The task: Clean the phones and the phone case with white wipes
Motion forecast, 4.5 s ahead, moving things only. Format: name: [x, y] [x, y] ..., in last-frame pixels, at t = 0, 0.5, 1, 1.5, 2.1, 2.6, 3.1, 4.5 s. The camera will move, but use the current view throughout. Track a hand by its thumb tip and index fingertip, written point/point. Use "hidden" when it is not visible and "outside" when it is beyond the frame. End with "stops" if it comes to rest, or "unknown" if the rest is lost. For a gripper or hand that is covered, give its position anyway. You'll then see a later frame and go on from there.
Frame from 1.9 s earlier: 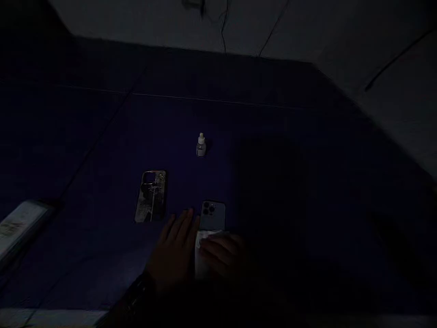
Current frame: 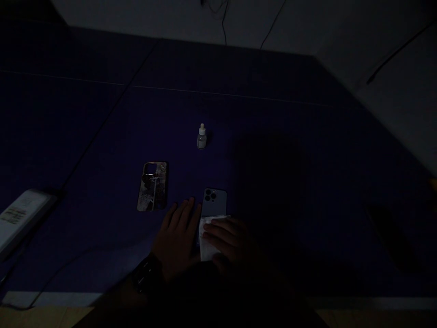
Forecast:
blue smartphone: [214, 210] [214, 188] [215, 191] [214, 189] [214, 186] [215, 189] [215, 190] [214, 194]
white wipe: [210, 237] [212, 207] [214, 214] [212, 211] [213, 203] [219, 205] [224, 205] [232, 191]
left hand: [208, 244]/[201, 208] [216, 223]/[202, 190] [215, 220]/[203, 190] [215, 220]/[203, 190] [219, 216]/[203, 189] [219, 216]/[203, 189] [219, 215]/[205, 188] [205, 204]/[203, 183]
right hand: [215, 257]/[203, 237] [218, 226]/[204, 215] [216, 230]/[205, 220] [213, 228]/[203, 217] [215, 217]/[206, 211] [217, 221]/[207, 215] [227, 222]/[217, 215] [235, 213]/[227, 190]

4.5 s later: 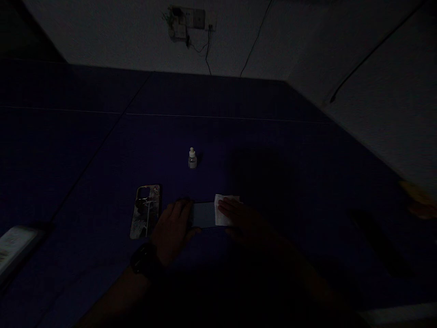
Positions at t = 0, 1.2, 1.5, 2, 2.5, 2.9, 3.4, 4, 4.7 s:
blue smartphone: [207, 214] [204, 212] [204, 213] [203, 214] [203, 213] [201, 214] [199, 215] [198, 215] [196, 215]
white wipe: [224, 210] [221, 206] [222, 221] [220, 212] [220, 208] [219, 210] [215, 212] [213, 215] [210, 226]
right hand: [229, 232]/[219, 209] [226, 222]/[215, 207] [226, 233]/[214, 220] [226, 227]/[214, 210] [225, 226]/[215, 207] [224, 229]/[215, 209] [221, 237]/[210, 212] [220, 240]/[206, 215] [220, 249]/[204, 223]

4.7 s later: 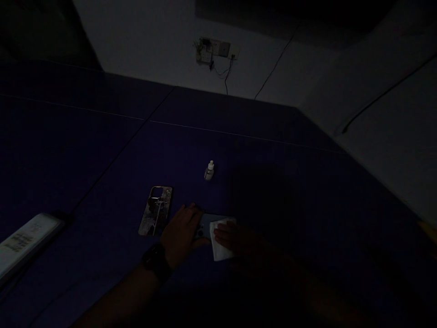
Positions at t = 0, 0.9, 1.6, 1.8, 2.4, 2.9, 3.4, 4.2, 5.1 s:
blue smartphone: [207, 226] [207, 227] [204, 226] [202, 227] [200, 227] [202, 226] [199, 226] hidden [198, 237]
white wipe: [221, 240] [222, 236] [219, 226] [217, 235] [213, 235] [216, 226] [212, 221] [206, 228] [207, 223]
left hand: [207, 239]/[207, 213] [207, 240]/[206, 213] [199, 239]/[199, 201] [200, 239]/[198, 202] [199, 239]/[200, 203] [199, 238]/[202, 203] [197, 237]/[203, 205] [197, 235]/[206, 206] [201, 236]/[201, 205]
right hand: [230, 266]/[216, 236] [229, 267]/[217, 234] [224, 260]/[213, 225] [224, 271]/[210, 233] [219, 265]/[205, 234] [222, 251]/[209, 227] [214, 247]/[204, 221] [208, 254]/[195, 229] [206, 249]/[197, 219]

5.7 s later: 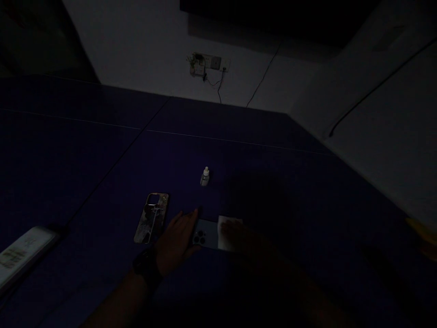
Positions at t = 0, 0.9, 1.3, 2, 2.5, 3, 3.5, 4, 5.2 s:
blue smartphone: [210, 235] [197, 237] [209, 239] [217, 240] [217, 240] [212, 238] [211, 239] [213, 242] [222, 228]
white wipe: [228, 233] [210, 239] [213, 239] [245, 186] [220, 191] stops
dark patterned phone case: [152, 218] [152, 218] [152, 218] [152, 218] [152, 218] [154, 208] [155, 211] [195, 228] [195, 262]
left hand: [198, 243]/[199, 212] [198, 253]/[202, 213] [198, 251]/[204, 226] [196, 253]/[205, 229] [197, 255]/[205, 228] [174, 224]/[163, 205] [163, 225]/[149, 208] [209, 255]/[182, 212] [216, 295]/[186, 241]
right hand: [232, 261]/[222, 231] [206, 258]/[199, 240] [206, 251]/[197, 241] [250, 190]/[241, 182] [215, 222]/[212, 209] [214, 261]/[207, 230] [214, 258]/[206, 232] [215, 249]/[210, 222] [212, 249]/[216, 225]

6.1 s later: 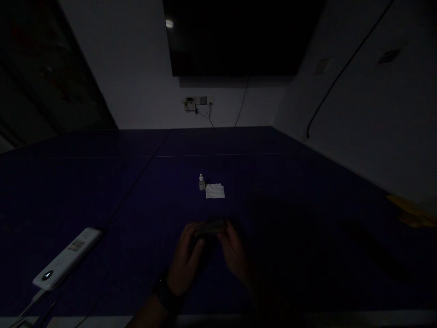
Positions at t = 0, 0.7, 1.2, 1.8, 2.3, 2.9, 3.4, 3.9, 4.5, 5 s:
blue smartphone: [210, 228] [211, 245] [209, 247] [203, 227] [222, 237] [214, 241] [214, 242] [217, 233] [200, 228] [209, 228]
dark patterned phone case: [210, 228] [211, 246] [209, 249] [203, 227] [222, 237] [214, 241] [214, 242] [217, 232] [200, 228] [209, 228]
left hand: [201, 239]/[203, 227] [201, 248]/[206, 241] [197, 251]/[207, 245] [192, 228]/[188, 217] [209, 246]/[204, 214] [202, 244]/[204, 235] [203, 244]/[206, 239] [187, 226]/[200, 235] [187, 209]/[206, 213] [199, 209]/[213, 212]
right hand: [217, 231]/[212, 224] [218, 240]/[211, 239] [224, 256]/[214, 251] [220, 231]/[217, 221] [215, 244]/[219, 233] [221, 244]/[217, 236] [218, 245]/[218, 243] [222, 234]/[220, 232] [224, 229]/[221, 220] [219, 215]/[212, 211]

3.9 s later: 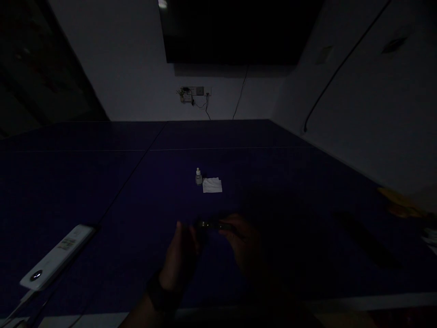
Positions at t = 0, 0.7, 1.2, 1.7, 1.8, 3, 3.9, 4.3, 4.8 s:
blue smartphone: [215, 228] [197, 224] [207, 222] stops
dark patterned phone case: [215, 228] [197, 224] [207, 222] stops
left hand: [184, 222]/[198, 231] [184, 205]/[203, 207] [197, 204]/[211, 207] [202, 202]/[206, 202] [201, 204]/[205, 202] [191, 212]/[191, 201] [191, 213]/[187, 200] [191, 212]/[188, 201] [193, 210]/[200, 216]
right hand: [221, 229]/[218, 228] [222, 223]/[219, 214] [216, 209]/[210, 205] unknown

